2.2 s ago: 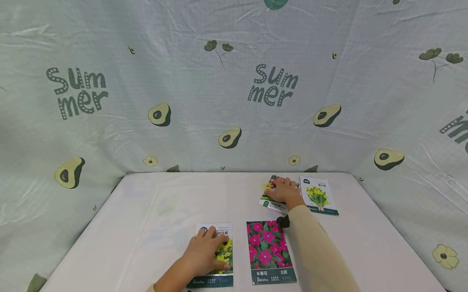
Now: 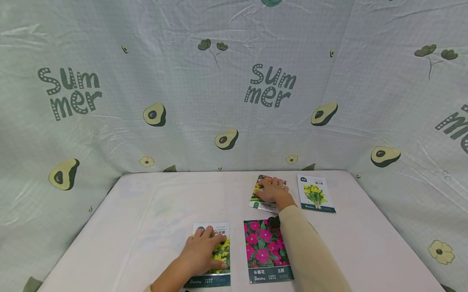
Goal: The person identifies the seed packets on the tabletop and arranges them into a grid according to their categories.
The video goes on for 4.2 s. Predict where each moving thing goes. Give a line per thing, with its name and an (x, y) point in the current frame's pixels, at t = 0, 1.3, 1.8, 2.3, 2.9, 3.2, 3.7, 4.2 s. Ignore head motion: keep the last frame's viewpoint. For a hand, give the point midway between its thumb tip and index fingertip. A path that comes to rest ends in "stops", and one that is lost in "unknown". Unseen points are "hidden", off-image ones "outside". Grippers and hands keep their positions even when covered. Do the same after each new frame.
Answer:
seed packet with multicolored flowers: (268, 194) (261, 195) (258, 195) (254, 194) (251, 195) (249, 195) (246, 195) (244, 196)
right hand: (255, 187) (248, 188) (245, 189) (241, 189) (237, 189) unknown

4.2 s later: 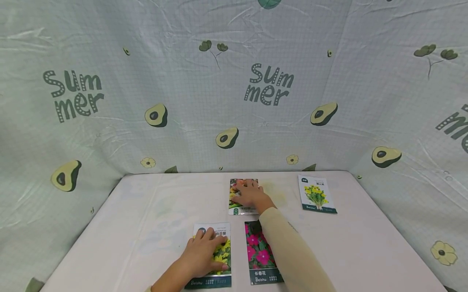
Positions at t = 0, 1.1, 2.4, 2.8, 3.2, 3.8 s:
seed packet with multicolored flowers: (244, 196) (239, 197) (231, 198) (229, 198) (226, 198) (222, 199)
right hand: (230, 191) (225, 192) (217, 193) (217, 192) (214, 193) (209, 194)

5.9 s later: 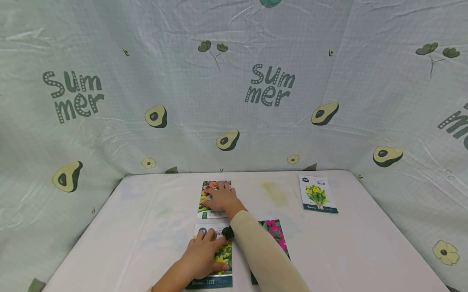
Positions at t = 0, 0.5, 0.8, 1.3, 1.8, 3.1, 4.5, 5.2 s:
right hand: (201, 195) (202, 195) (204, 190) (213, 186) (238, 179) (300, 185) stops

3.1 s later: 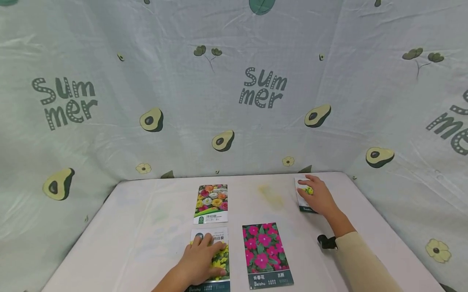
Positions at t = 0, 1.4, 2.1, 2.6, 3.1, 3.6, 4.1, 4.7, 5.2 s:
white seed packet with yellow bouquet: (312, 194) (311, 194) (311, 193) (311, 194) (310, 194) (309, 194) (306, 195) (299, 196) (294, 196)
right hand: (296, 187) (298, 189) (297, 189) (297, 189) (297, 190) (296, 191) (293, 192) (286, 194) (281, 194)

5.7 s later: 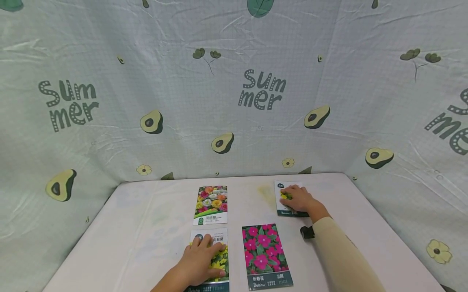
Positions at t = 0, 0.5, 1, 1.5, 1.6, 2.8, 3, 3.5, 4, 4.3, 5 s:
white seed packet with yellow bouquet: (291, 199) (287, 199) (283, 199) (279, 199) (279, 199) (271, 200) (269, 200) (267, 200) (265, 201) (264, 201) (260, 201)

